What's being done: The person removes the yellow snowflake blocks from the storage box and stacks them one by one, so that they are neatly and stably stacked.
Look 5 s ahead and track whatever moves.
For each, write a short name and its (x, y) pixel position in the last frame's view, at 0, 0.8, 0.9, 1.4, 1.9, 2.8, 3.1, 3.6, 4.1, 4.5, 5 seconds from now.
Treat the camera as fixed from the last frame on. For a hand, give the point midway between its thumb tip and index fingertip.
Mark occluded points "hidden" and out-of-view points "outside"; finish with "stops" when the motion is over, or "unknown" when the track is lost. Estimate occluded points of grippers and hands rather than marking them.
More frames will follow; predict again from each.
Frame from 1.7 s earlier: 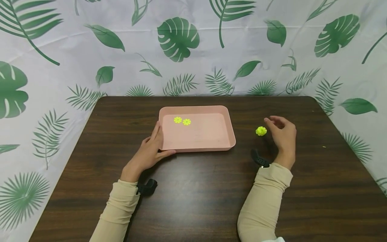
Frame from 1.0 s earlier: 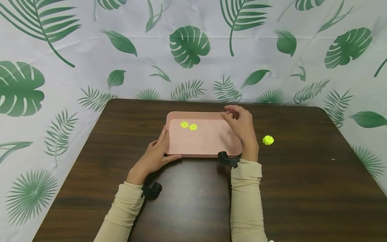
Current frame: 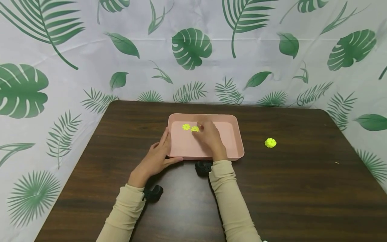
yellow snowflake block: (195, 129) (194, 129) (194, 129) (195, 121) (209, 116) (234, 117) (236, 117) (240, 118) (249, 119) (256, 121) (263, 123)
right hand: (198, 131) (196, 130) (196, 130) (197, 123) (210, 118) (235, 119) (237, 119) (241, 119) (251, 121) (258, 122) (264, 124)

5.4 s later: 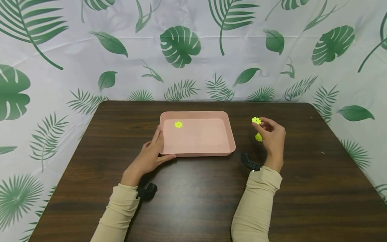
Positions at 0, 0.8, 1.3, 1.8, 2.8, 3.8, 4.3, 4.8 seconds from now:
yellow snowflake block: (256, 120) (267, 126) (267, 132) (264, 133) (263, 133) (261, 136) stops
right hand: (257, 122) (268, 126) (268, 133) (266, 134) (265, 134) (267, 125) (241, 117) (224, 115)

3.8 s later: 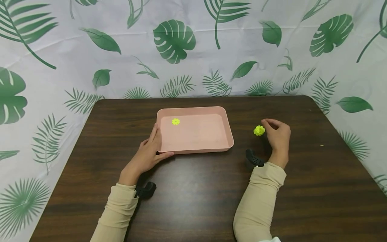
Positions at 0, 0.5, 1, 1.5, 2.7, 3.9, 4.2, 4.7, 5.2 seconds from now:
right hand: (264, 120) (239, 112) (221, 111) (201, 111) (179, 117) (179, 128) stops

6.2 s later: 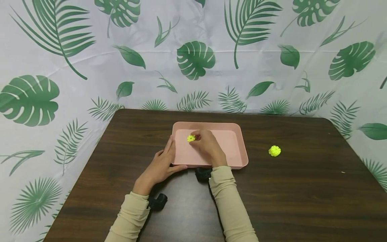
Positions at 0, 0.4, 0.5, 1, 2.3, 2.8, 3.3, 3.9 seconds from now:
yellow snowflake block: (191, 138) (190, 137) (190, 135) (195, 133) (215, 127) (220, 126) (227, 126) (242, 126)
right hand: (192, 140) (191, 139) (191, 138) (197, 136) (215, 129) (221, 128) (228, 127) (243, 128)

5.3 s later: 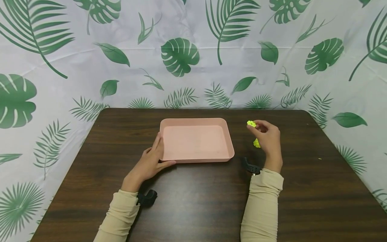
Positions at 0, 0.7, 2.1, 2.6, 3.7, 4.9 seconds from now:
yellow snowflake block: (252, 124) (260, 127) (261, 139) stops
right hand: (252, 124) (261, 129) (263, 138) (262, 139) (258, 140) (255, 140)

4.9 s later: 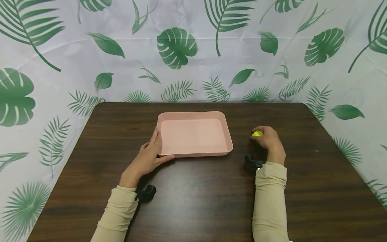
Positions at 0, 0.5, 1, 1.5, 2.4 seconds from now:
right hand: (253, 134) (254, 134) (254, 134) (254, 135) (245, 124)

